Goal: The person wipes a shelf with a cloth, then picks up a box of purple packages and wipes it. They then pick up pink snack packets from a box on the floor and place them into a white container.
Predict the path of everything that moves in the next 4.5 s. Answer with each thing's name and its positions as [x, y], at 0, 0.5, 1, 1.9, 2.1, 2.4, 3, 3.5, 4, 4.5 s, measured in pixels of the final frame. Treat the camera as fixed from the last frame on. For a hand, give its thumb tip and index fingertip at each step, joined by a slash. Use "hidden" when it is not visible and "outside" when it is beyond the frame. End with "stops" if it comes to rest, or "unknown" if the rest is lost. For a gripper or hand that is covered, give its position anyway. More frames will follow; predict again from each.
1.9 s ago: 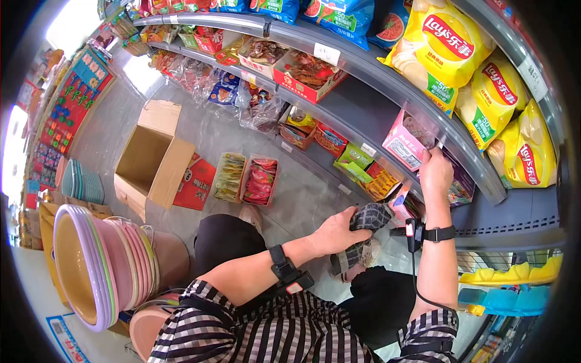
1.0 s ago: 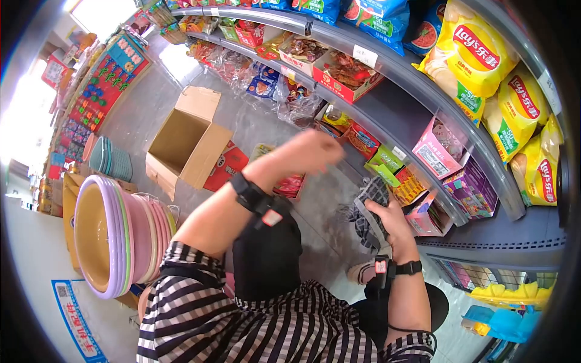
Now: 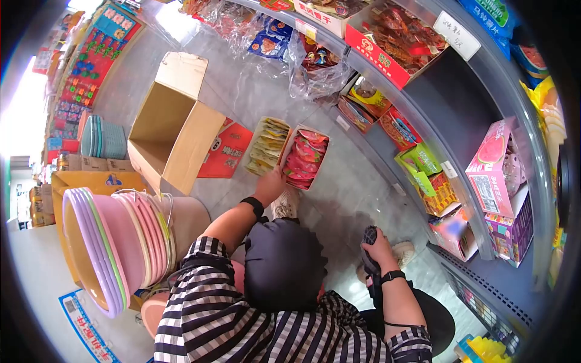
dark checked cloth: [369, 249] [369, 248] [376, 248] [380, 282] [380, 282] [380, 282] [380, 282] [380, 282] hidden hidden
pink and white box of pink snack packets: [304, 158] [306, 158] [312, 158] [352, 180] [387, 200] [397, 213] [399, 232] [444, 264] [384, 311] [373, 301]
left hand: [286, 179]/[283, 178] [283, 172]/[280, 171] [292, 183]/[288, 183] [309, 190]/[296, 199] [339, 233]/[319, 241] [346, 246]/[337, 243] [379, 257]/[360, 224] [416, 322]/[444, 268] [358, 338]/[376, 308] [353, 307]/[353, 295]
right hand: [362, 246]/[379, 226] [363, 248]/[379, 228] [371, 244]/[390, 226] [382, 211]/[374, 200] [403, 243]/[401, 210] [403, 256]/[409, 225] [414, 298]/[420, 253] outside/[480, 295] [413, 351]/[440, 329] [399, 332]/[422, 310]

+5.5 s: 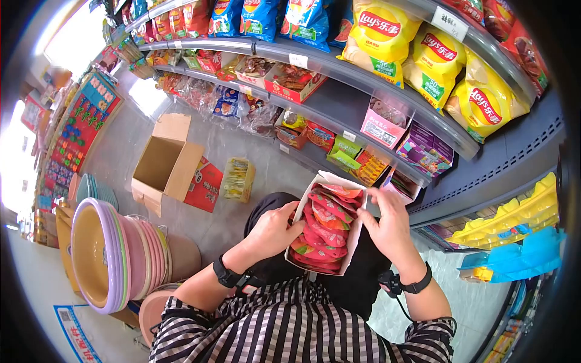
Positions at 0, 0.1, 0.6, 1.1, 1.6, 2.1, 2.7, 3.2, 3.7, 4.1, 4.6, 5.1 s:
pink and white box of pink snack packets: [326, 225] [328, 224] [324, 230] [323, 227] [324, 231] [308, 216] [279, 216] [302, 227] [312, 243] [320, 237] [319, 235] [323, 233]
pink grapefruit snack packet: hidden hidden [334, 188] [339, 183] [336, 191] [329, 171] [317, 189] [315, 181] [319, 195] [330, 193] [343, 165] [371, 155]
left hand: [298, 222]/[299, 211] [300, 222]/[303, 211] [290, 235]/[293, 213] [296, 234]/[303, 217] [288, 243]/[289, 218] [267, 216]/[276, 195] [251, 200]/[264, 185] [265, 232]/[276, 219] [285, 256]/[285, 229] [288, 244]/[290, 215] [289, 248]/[291, 219] [284, 239]/[295, 208]
right hand: [363, 212]/[371, 192] [358, 202]/[360, 183] [353, 187]/[354, 184] [357, 182]/[355, 178] [354, 194]/[353, 188] [349, 179]/[350, 173] [330, 204]/[334, 196] [332, 185]/[333, 182] [334, 192]/[336, 191] [348, 193]/[348, 190] [366, 170]/[362, 167] [372, 183]/[374, 160]

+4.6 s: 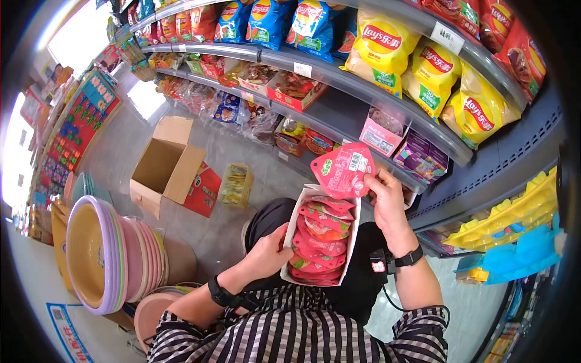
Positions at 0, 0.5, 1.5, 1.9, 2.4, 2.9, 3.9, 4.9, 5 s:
pink and white box of pink snack packets: [321, 237] [325, 235] [327, 236] [330, 239] [306, 249] stops
pink grapefruit snack packet: [344, 170] [372, 161] [351, 175] [363, 183] [373, 193] [366, 193] [336, 178] [318, 165] [314, 165]
left hand: [291, 250]/[293, 222] [287, 241]/[298, 211] [297, 242]/[302, 210] [312, 233]/[307, 192] [364, 200]/[360, 187] [361, 202]/[364, 189] [332, 182]/[331, 178] [312, 163]/[316, 161] [309, 163]/[312, 162]
right hand: [366, 175]/[362, 172] [373, 186]/[374, 165] [359, 194]/[359, 178] [377, 198]/[378, 184] [375, 204]/[376, 187] [371, 199]/[371, 189] [350, 213]/[346, 204] [349, 196]/[342, 195] [344, 197]/[338, 196]

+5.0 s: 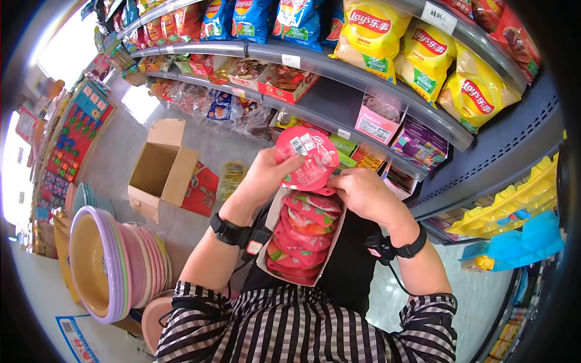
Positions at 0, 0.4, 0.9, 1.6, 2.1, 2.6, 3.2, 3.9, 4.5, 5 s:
pink grapefruit snack packet: [307, 158] [300, 163] [294, 154] [318, 150] [303, 157] [304, 165] [304, 167] hidden hidden hidden
pink grapefruit snack packet: hidden [313, 201] [324, 202] [335, 178] [338, 174] [327, 193] [310, 182] [294, 186] [299, 169] [304, 158]
pink grapefruit snack packet: hidden hidden hidden hidden hidden hidden hidden [298, 226] [352, 194] [335, 172]
left hand: [301, 157]/[305, 155] [294, 164]/[298, 159] [284, 156]/[288, 149] [327, 232]/[314, 136] [297, 169]/[312, 170] [321, 177]/[327, 177] [310, 187]/[312, 168] [284, 194]/[286, 183] [292, 178]/[295, 171] [312, 173]/[315, 170]
right hand: [340, 190]/[334, 189] [333, 193]/[325, 188] [346, 175]/[344, 172] [352, 150]/[355, 152] [361, 155]/[367, 153] [335, 164]/[341, 161] [325, 186]/[329, 173] [311, 226]/[307, 216] [364, 173]/[363, 169] [352, 172]/[362, 174]

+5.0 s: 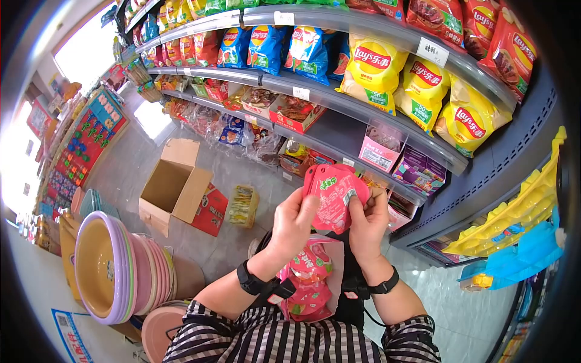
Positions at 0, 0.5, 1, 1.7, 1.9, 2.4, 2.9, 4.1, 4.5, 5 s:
pink grapefruit snack packet: [310, 184] hidden hidden hidden hidden [325, 194] [328, 187] [319, 176] [327, 167] [322, 179]
pink grapefruit snack packet: [338, 197] [337, 204] [346, 218] [345, 222] [344, 215] [355, 197] [378, 176] [375, 213] [337, 203] [339, 206]
left hand: [317, 198]/[320, 195] [334, 216]/[331, 199] [337, 235]/[336, 205] [330, 223]/[324, 212] [325, 209]/[317, 205] [322, 196]/[329, 187] [307, 185]/[314, 183] [298, 177]/[295, 182] [314, 191]/[314, 191] [324, 196]/[329, 194]
right hand: [352, 197]/[361, 199] [346, 210]/[354, 172] [359, 213]/[361, 204] [346, 229]/[341, 212] [343, 217]/[340, 203] [361, 194]/[361, 174] [395, 172]/[389, 166] [378, 203]/[383, 194] [338, 183]/[345, 168] [337, 188]/[344, 177]

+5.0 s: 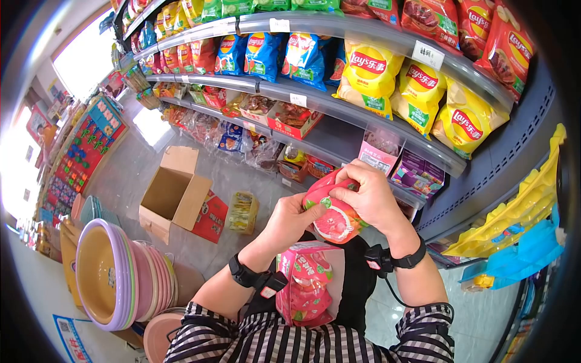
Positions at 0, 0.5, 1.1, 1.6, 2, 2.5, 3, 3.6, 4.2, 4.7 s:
pink grapefruit snack packet: [337, 212] [322, 188] [302, 177] [303, 181] [307, 181] [319, 193] [325, 199] [327, 214] [337, 224] [329, 215]
left hand: [323, 203]/[327, 200] [300, 187]/[306, 183] [283, 179]/[290, 174] [285, 183]/[293, 177] [287, 184]/[292, 177] [295, 191]/[300, 180] [312, 202]/[315, 183] [327, 242]/[338, 213] [335, 247]/[340, 204] [328, 233]/[327, 215]
right hand: [335, 195]/[342, 183] [337, 204]/[352, 203] [329, 201]/[339, 198] [333, 200]/[335, 195] [341, 199]/[336, 199] [334, 199]/[341, 201] [344, 198]/[346, 195] [345, 210]/[353, 206] [325, 241]/[371, 191] [326, 229]/[345, 200]

